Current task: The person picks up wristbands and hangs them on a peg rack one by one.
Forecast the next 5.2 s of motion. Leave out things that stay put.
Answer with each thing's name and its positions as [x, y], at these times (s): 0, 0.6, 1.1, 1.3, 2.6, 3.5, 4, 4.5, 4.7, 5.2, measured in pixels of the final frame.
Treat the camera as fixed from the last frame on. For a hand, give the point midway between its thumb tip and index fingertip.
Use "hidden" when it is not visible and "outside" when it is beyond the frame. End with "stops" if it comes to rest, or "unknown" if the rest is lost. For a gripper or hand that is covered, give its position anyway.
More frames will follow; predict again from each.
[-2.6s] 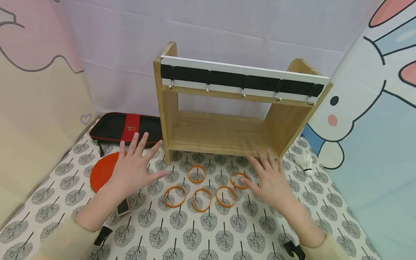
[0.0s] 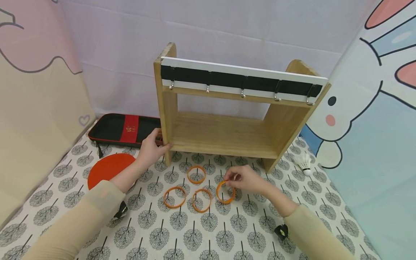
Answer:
orange wristband: [226, 192] [221, 173] [206, 145] [198, 137] [173, 99] stops
right hand: [225, 184] [225, 164] [216, 139] [210, 129] [185, 105] [212, 149] [235, 170] [245, 177] stops

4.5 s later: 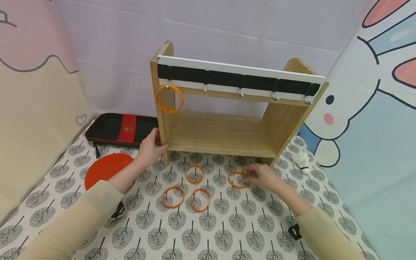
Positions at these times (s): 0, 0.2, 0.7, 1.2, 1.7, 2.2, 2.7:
orange wristband: [238, 180] [238, 180] [237, 182] [237, 182] [232, 174] [226, 146] [210, 109]
right hand: [243, 176] [242, 177] [241, 178] [238, 174] [235, 165] [233, 139] [218, 99]

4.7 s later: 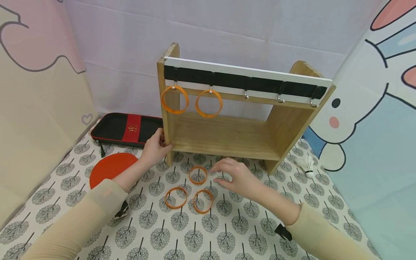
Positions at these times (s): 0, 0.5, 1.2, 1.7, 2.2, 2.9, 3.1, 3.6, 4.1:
orange wristband: [203, 201] [203, 201] [206, 205] [217, 203] [231, 202] [247, 186] [252, 177] [256, 138] [256, 108]
right hand: [211, 177] [207, 191] [208, 195] [220, 193] [227, 190] [244, 171] [250, 162] [263, 130] [265, 98]

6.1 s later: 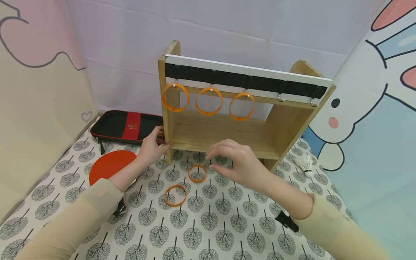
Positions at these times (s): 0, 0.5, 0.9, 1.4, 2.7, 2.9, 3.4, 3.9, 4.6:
orange wristband: [176, 195] [176, 195] [176, 195] [177, 196] [207, 194] [213, 191] [234, 176] [266, 152] [282, 109]
right hand: [207, 164] [186, 193] [183, 203] [183, 203] [210, 195] [216, 191] [240, 174] [278, 149] [293, 99]

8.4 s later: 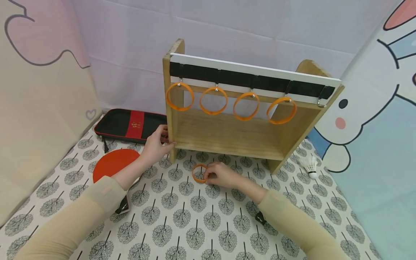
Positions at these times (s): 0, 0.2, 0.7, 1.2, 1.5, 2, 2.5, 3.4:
orange wristband: [201, 173] [201, 175] [203, 180] [213, 180] [225, 177] [247, 166] [288, 144] [322, 112]
right hand: [204, 183] [205, 183] [205, 185] [216, 181] [228, 178] [253, 166] [296, 139] [332, 101]

